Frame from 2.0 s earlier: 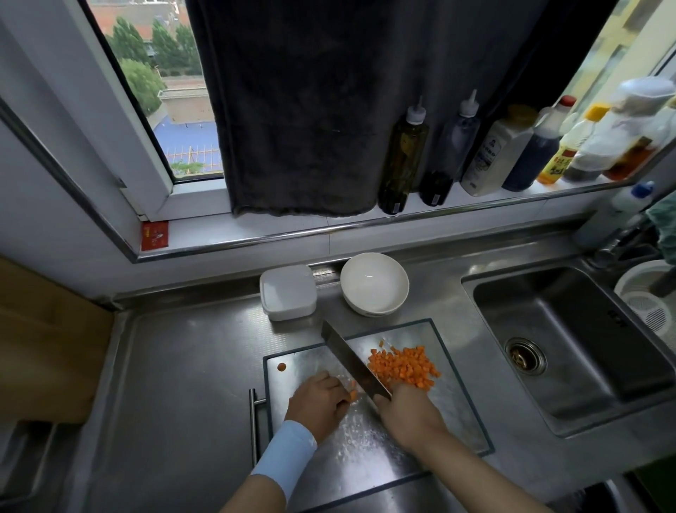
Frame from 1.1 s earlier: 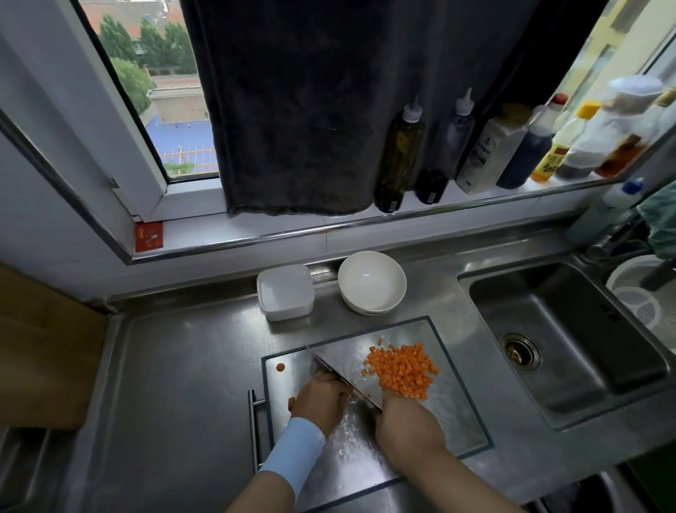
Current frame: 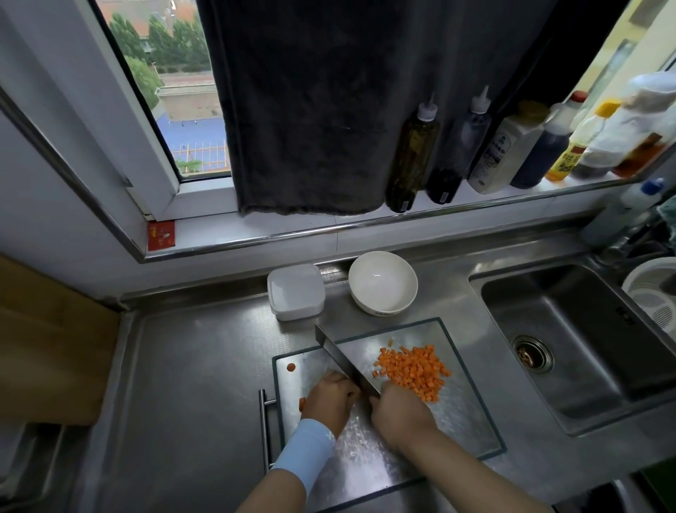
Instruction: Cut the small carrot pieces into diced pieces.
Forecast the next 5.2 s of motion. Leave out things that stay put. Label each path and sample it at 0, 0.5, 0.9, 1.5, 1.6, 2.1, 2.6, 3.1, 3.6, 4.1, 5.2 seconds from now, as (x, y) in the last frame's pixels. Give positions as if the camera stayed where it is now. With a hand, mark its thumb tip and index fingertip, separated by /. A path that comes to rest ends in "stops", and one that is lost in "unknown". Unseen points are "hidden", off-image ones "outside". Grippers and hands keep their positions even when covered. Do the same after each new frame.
steel kitchen cleaver: (352, 369) (362, 383) (351, 372) (356, 374) (354, 370) (401, 368) (414, 399) (442, 391) (411, 394) (361, 388) (384, 384)
small bunch of carrot strips: (354, 391) (354, 394) (355, 393) (354, 392) (356, 391) (377, 369) hidden hidden hidden hidden hidden
small bunch of carrot pieces: hidden hidden hidden hidden hidden (316, 398) (316, 398) (316, 398) (318, 400) (320, 401) (364, 410)
left hand: (355, 386)/(363, 386) (352, 385)/(359, 387) (355, 385)/(361, 383) (352, 385)/(357, 388) (353, 386)/(357, 388) (371, 375)/(381, 373) (376, 374)/(394, 383) (413, 374)/(435, 374) (316, 379)/(334, 361) (325, 395)/(323, 379) (366, 420)/(367, 413)
right hand: (375, 397)/(378, 401) (379, 406)/(385, 415) (368, 395)/(375, 401) (374, 402)/(377, 409) (372, 398)/(375, 406) (417, 394)/(422, 401) (445, 402)/(434, 389) (463, 386)/(451, 373) (450, 394)/(443, 386) (383, 406)/(387, 414) (404, 407)/(404, 406)

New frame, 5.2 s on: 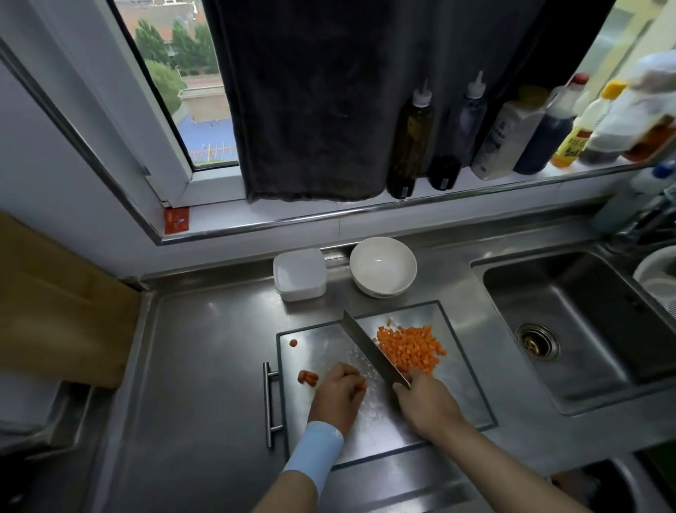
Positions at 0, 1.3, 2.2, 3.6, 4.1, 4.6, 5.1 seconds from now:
steel kitchen cleaver: (379, 359) (366, 380) (360, 380) (364, 380) (374, 361) (374, 370) (374, 370)
left hand: (361, 392)/(363, 386) (355, 405)/(360, 397) (354, 406)/(359, 400) (355, 389)/(361, 388) (359, 389)/(363, 376) (369, 392)/(368, 380) (371, 388)/(374, 381)
right hand: (397, 380)/(398, 380) (385, 400)/(391, 409) (393, 409)/(391, 404) (387, 406)/(390, 411) (394, 383)/(398, 394) (393, 393)/(400, 399) (393, 389)/(400, 398)

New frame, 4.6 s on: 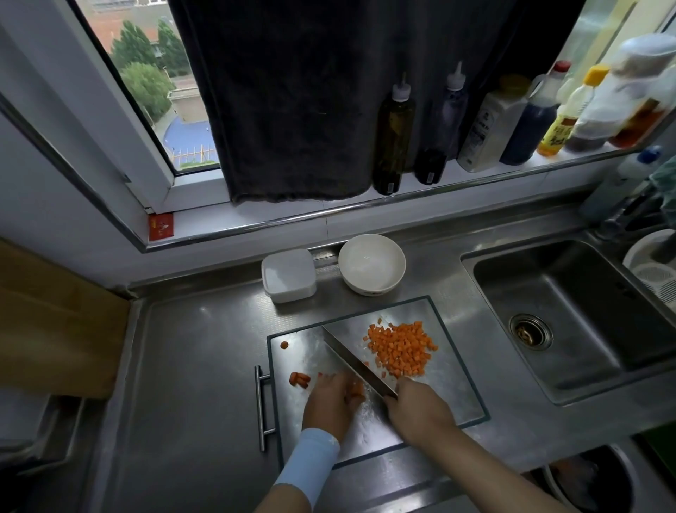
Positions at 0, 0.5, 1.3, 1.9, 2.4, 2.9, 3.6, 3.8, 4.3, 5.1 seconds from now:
small bunch of carrot pieces: (357, 389) (360, 387) (363, 388) (367, 389) (368, 394) (372, 393) (367, 388) stops
left hand: (360, 391)/(359, 378) (361, 387)/(364, 380) (360, 386)/(357, 379) (353, 396)/(360, 393) (367, 400)/(373, 396) (369, 401)/(375, 399) (363, 397)/(369, 396) (364, 403)/(370, 400) (359, 421)/(372, 402) (360, 418)/(373, 398)
right hand: (383, 391)/(391, 397) (383, 387)/(390, 395) (393, 384)/(400, 390) (390, 394)/(396, 399) (390, 393)/(394, 398) (386, 396)/(393, 399) (388, 397)/(393, 399) (384, 397)/(391, 399) (397, 410)/(400, 404) (387, 403)/(391, 403)

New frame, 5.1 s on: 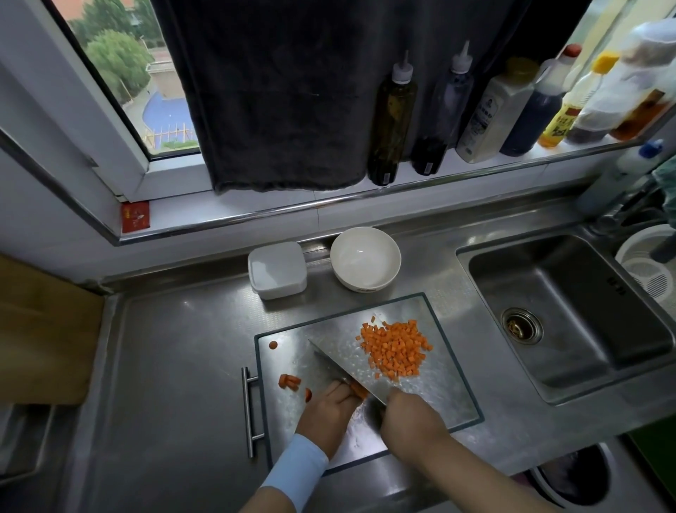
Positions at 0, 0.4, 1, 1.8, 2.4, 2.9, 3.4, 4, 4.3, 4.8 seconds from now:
steel kitchen cleaver: (355, 378) (349, 385) (344, 376) (345, 380) (343, 379) (351, 391) (356, 359) (376, 339) (395, 319) (407, 361)
left hand: (352, 420)/(366, 400) (355, 410)/(366, 397) (357, 413)/(366, 400) (353, 412)/(361, 401) (347, 410)/(354, 403) (348, 410)/(356, 401) (355, 386)/(358, 386) (356, 377)/(375, 353) (340, 351)/(358, 338) (384, 346)/(403, 340)
right hand: (381, 409)/(385, 407) (394, 419)/(387, 410) (372, 402)/(376, 400) (374, 404)/(377, 404) (368, 405)/(375, 406) (384, 422)/(387, 421) (378, 387)/(382, 390) (390, 371)/(388, 379) (416, 344)/(413, 348) (441, 356)/(423, 336)

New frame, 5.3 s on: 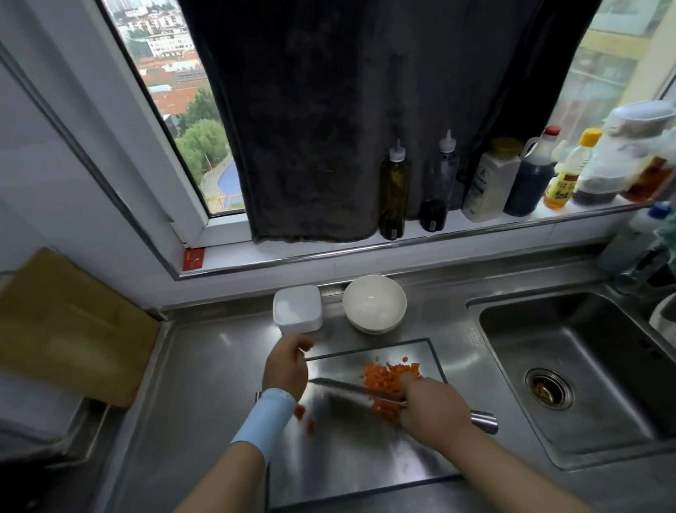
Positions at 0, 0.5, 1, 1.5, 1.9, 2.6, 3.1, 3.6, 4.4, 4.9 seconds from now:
steel kitchen cleaver: (368, 391) (332, 394) (339, 391) (345, 390) (345, 385) (340, 386) (341, 386) (335, 386) (326, 387) (327, 391)
small bunch of carrot pieces: (299, 411) (311, 405) (323, 398) (330, 401) (332, 400) (334, 399) (324, 393) (331, 399) (333, 405) (330, 407)
left hand: (294, 355)/(312, 348) (292, 413)/(303, 396) (322, 399)/(326, 399) (329, 400)/(336, 396) (334, 392)/(340, 386) (333, 398)/(337, 393) (321, 387)/(322, 391) (327, 395)/(329, 394) (320, 425)/(328, 413) (319, 426)/(326, 415)
right hand: (394, 403)/(396, 388) (344, 411)/(350, 422) (351, 412)/(356, 417) (357, 413)/(362, 418) (358, 408)/(360, 414) (353, 407)/(357, 414) (354, 408)/(357, 413) (345, 407)/(350, 415) (332, 402)/(345, 416) (346, 418)/(352, 416)

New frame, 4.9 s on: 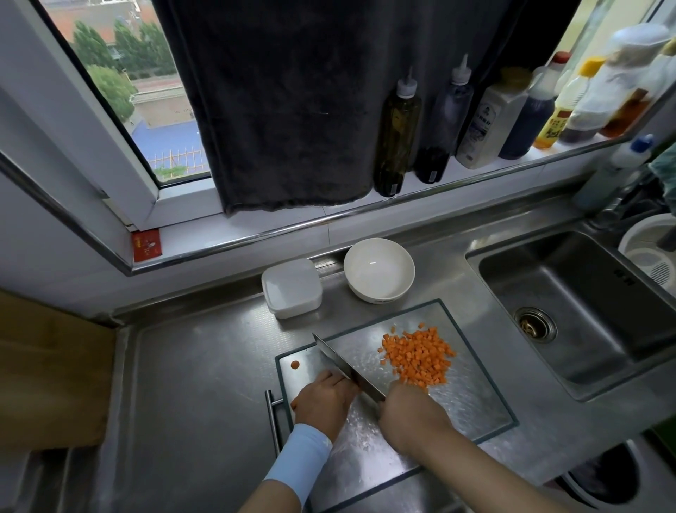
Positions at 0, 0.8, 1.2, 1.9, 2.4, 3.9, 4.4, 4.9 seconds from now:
steel kitchen cleaver: (356, 377) (358, 371) (372, 359) (364, 372) (358, 379) (357, 380) (383, 361) (372, 380)
small bunch of carrot pieces: (355, 389) (354, 390) (355, 386) (360, 389) (360, 391) (353, 397) (376, 383) hidden
left hand: (349, 413)/(357, 401) (358, 387)/(356, 383) (355, 389)/(361, 382) (357, 394)/(362, 392) (355, 391)/(362, 388) (351, 395)/(359, 397) (372, 372)/(378, 372) (327, 403)/(331, 392)
right hand: (386, 403)/(389, 398) (379, 394)/(385, 402) (392, 380)/(396, 388) (383, 396)/(390, 400) (383, 400)/(392, 401) (382, 412)/(388, 416) (402, 386)/(408, 394) (394, 402)/(401, 412)

